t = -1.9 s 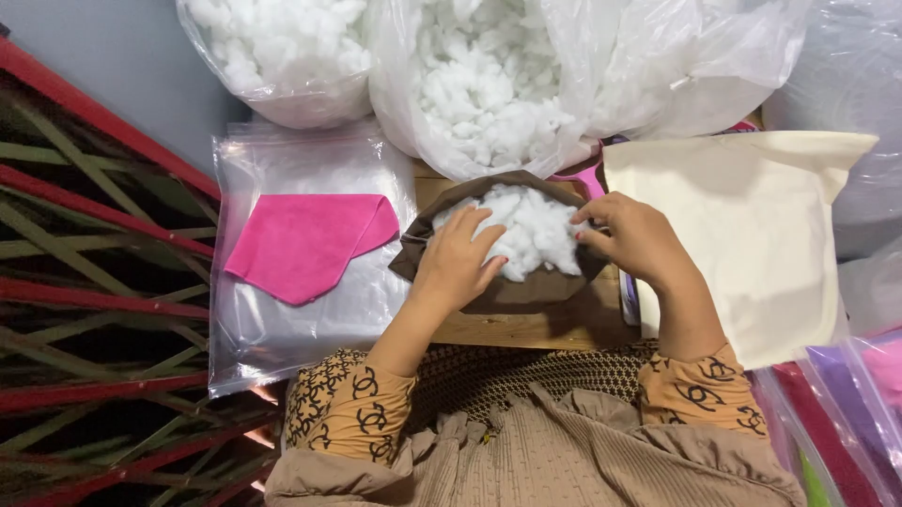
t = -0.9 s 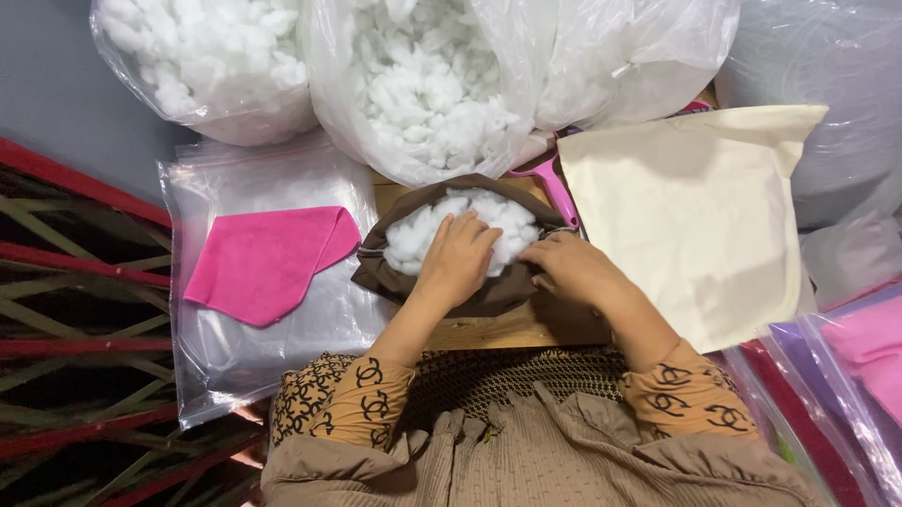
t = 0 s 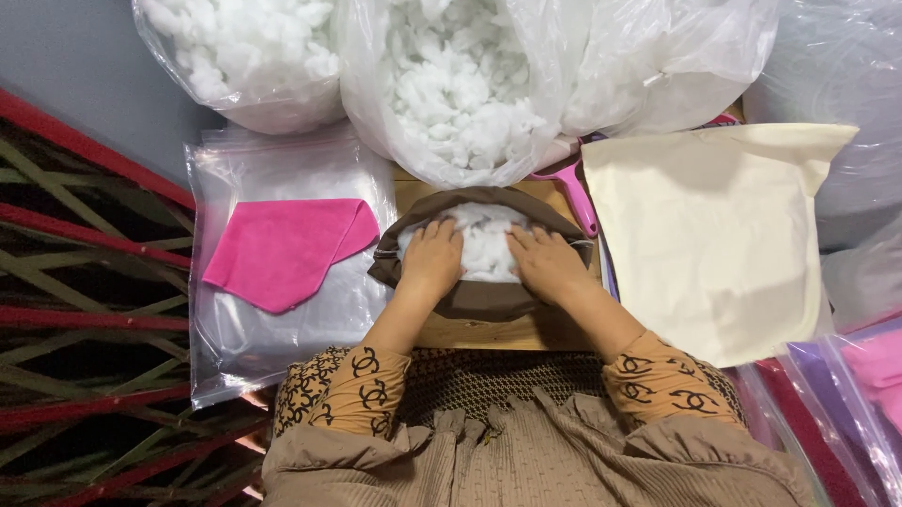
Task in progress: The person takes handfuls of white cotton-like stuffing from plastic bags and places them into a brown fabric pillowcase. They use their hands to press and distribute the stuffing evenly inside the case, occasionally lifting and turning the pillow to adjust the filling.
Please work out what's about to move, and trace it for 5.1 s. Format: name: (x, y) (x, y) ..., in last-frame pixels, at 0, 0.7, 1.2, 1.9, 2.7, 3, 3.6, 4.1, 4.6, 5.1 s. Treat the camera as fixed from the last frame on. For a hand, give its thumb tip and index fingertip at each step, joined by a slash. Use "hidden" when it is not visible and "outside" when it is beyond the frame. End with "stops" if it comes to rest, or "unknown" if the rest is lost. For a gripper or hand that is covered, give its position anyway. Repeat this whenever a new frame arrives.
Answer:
handful of white stuffing: hidden hidden hidden (488, 198) (503, 221) (499, 211) (490, 228) hidden hidden hidden
left hand: (459, 269)/(457, 236) (473, 256)/(472, 232) (472, 157)/(469, 134) (454, 195)/(458, 192) (469, 221)/(469, 218) (459, 215)/(457, 211) (471, 236)/(473, 198) (471, 263)/(472, 240) (489, 236)/(491, 224) (446, 219)/(458, 208)
right hand: (515, 273)/(508, 239) (492, 261)/(487, 235) (509, 136)/(500, 130) (510, 206)/(514, 163) (536, 239)/(520, 219) (520, 241)/(515, 182) (496, 235)/(489, 199) (500, 262)/(476, 235) (505, 236)/(500, 229) (560, 199)/(554, 181)

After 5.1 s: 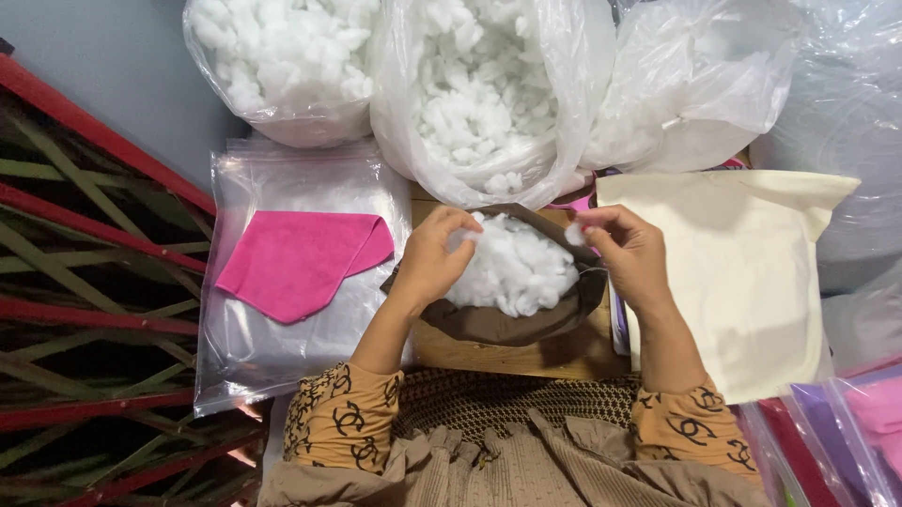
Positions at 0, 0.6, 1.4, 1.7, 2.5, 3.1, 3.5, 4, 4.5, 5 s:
handful of white stuffing: hidden hidden hidden hidden (548, 155) (497, 265) hidden hidden hidden hidden
left hand: (468, 241)/(480, 231) (498, 278)/(479, 267) (465, 159)/(470, 139) (463, 156)/(467, 106) (486, 160)/(478, 119) (471, 275)/(473, 247) (484, 267)/(486, 263) (485, 253)/(482, 232) (473, 302)/(479, 261) (486, 306)/(484, 253)
right hand: (582, 229)/(578, 211) (507, 284)/(503, 246) (502, 200)/(491, 178) (517, 126)/(509, 105) (544, 179)/(544, 153) (526, 282)/(513, 264) (495, 276)/(488, 252) (529, 271)/(524, 236) (506, 303)/(497, 262) (495, 299)/(497, 253)

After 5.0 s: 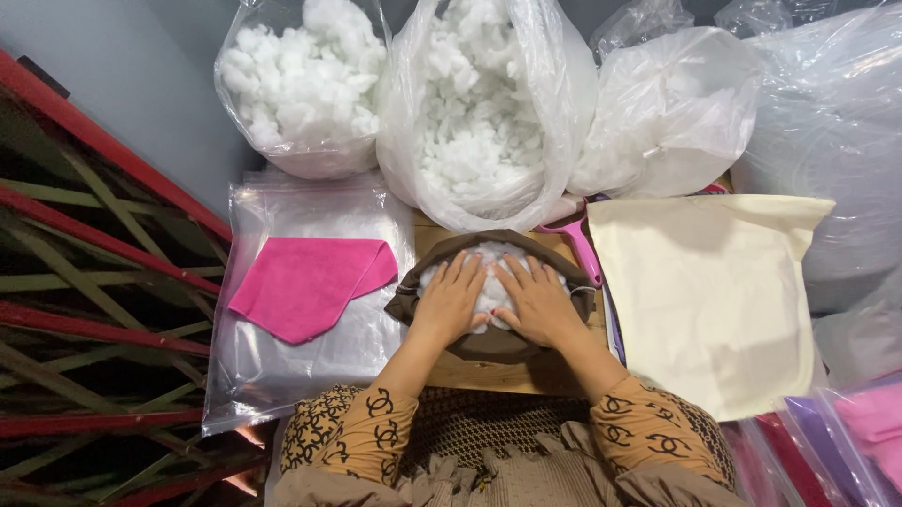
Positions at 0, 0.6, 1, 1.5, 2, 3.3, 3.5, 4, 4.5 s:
handful of white stuffing: hidden hidden hidden (478, 134) (479, 229) (485, 267) hidden hidden hidden
left hand: (485, 321)/(483, 269) (492, 306)/(487, 273) (454, 180)/(452, 143) (460, 141)/(465, 136) (505, 233)/(475, 201) (469, 284)/(472, 231) (470, 284)/(473, 240) (483, 308)/(488, 274) (486, 310)/(483, 267)
right hand: (494, 314)/(495, 269) (503, 308)/(499, 258) (472, 185)/(470, 144) (486, 147)/(482, 140) (502, 246)/(490, 232) (495, 299)/(493, 251) (486, 289)/(477, 282) (496, 303)/(492, 266) (504, 301)/(498, 261)

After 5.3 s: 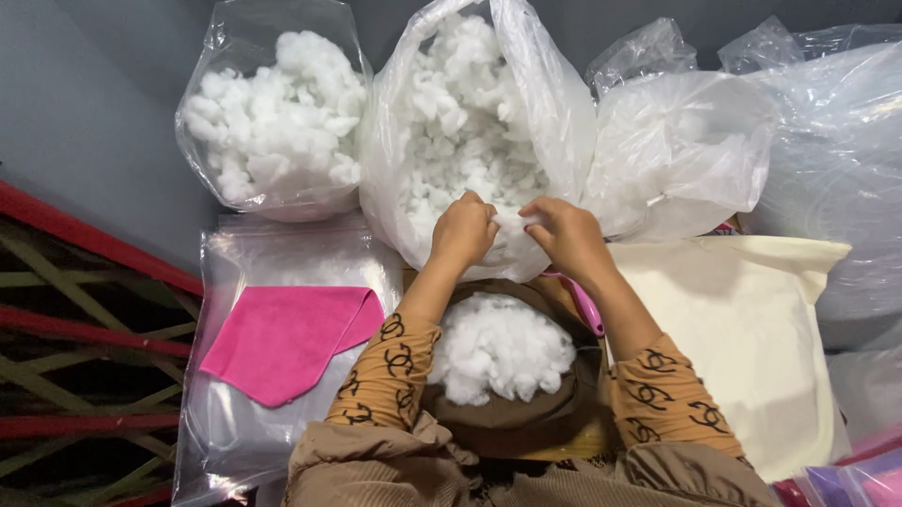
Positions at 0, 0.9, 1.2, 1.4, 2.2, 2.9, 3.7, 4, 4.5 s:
handful of white stuffing: (507, 223) (492, 329) hidden hidden hidden hidden hidden hidden hidden
left hand: (491, 223)/(492, 223) (454, 338)/(447, 313) (466, 350)/(469, 326) (478, 348)/(467, 311) (494, 351)/(496, 318) (486, 331)/(481, 310) (492, 373)/(483, 331) (484, 372)/(474, 340) (441, 353)/(445, 319)
right hand: (531, 227)/(525, 209) (547, 324)/(541, 303) (499, 360)/(495, 324) (507, 364)/(499, 317) (514, 353)/(507, 340) (499, 370)/(511, 315) (501, 376)/(494, 331) (505, 366)/(503, 335) (485, 398)/(475, 346)

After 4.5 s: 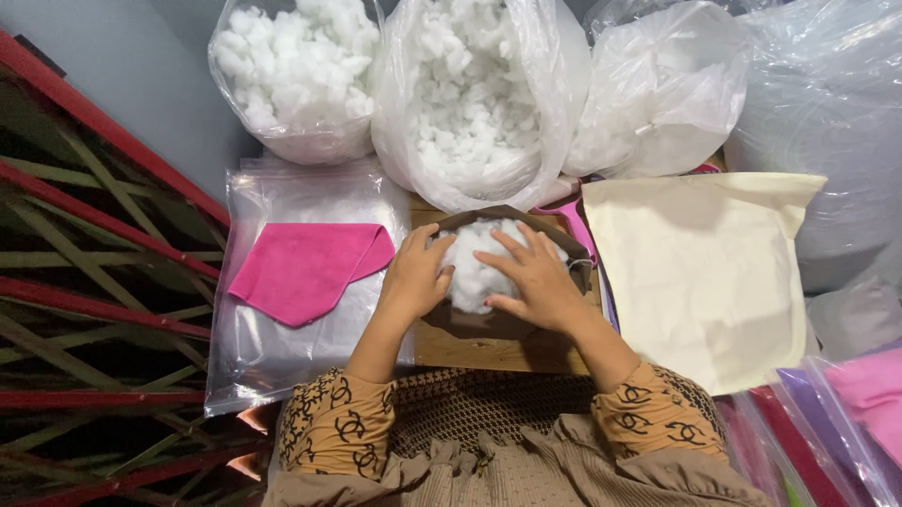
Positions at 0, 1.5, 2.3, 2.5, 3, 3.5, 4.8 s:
left hand: (448, 268)/(451, 239) (457, 263)/(453, 250) (402, 223)/(410, 229) (407, 243)/(407, 228) (383, 245)/(393, 227) (404, 291)/(401, 227) (423, 271)/(414, 272)
right hand: (487, 303)/(479, 258) (534, 270)/(524, 235) (604, 227)/(594, 207) (605, 238)/(598, 202) (621, 231)/(603, 209) (595, 266)/(588, 213) (599, 249)/(596, 249)

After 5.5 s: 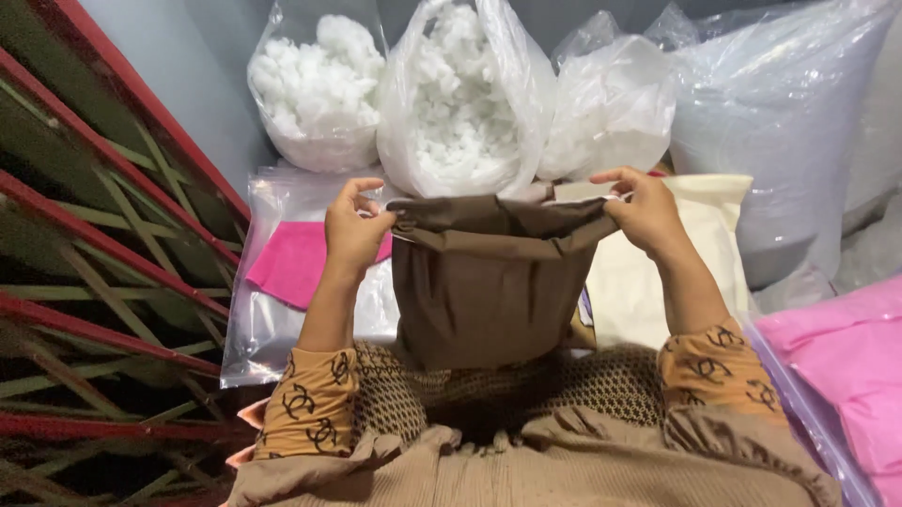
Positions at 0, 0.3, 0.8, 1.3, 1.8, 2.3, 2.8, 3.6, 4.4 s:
brown fabric pillowcase: (490, 282) (516, 236) (492, 283) (486, 297) (482, 319) (479, 304) (486, 303) (493, 286) (492, 288)
left hand: (388, 220)/(381, 184) (346, 288)/(346, 231) (409, 343)/(406, 336) (427, 347)/(417, 342) (480, 285)/(463, 268) (420, 254)/(392, 247) (464, 255)/(447, 249) (475, 270)/(477, 254) (475, 242)/(477, 245)
right hand: (610, 213)/(594, 183) (711, 272)/(666, 213) (589, 318)/(572, 309) (548, 284)/(541, 270) (482, 270)/(494, 257) (465, 279)/(468, 271) (485, 248)/(492, 225) (486, 265)/(492, 214) (493, 235)/(490, 223)

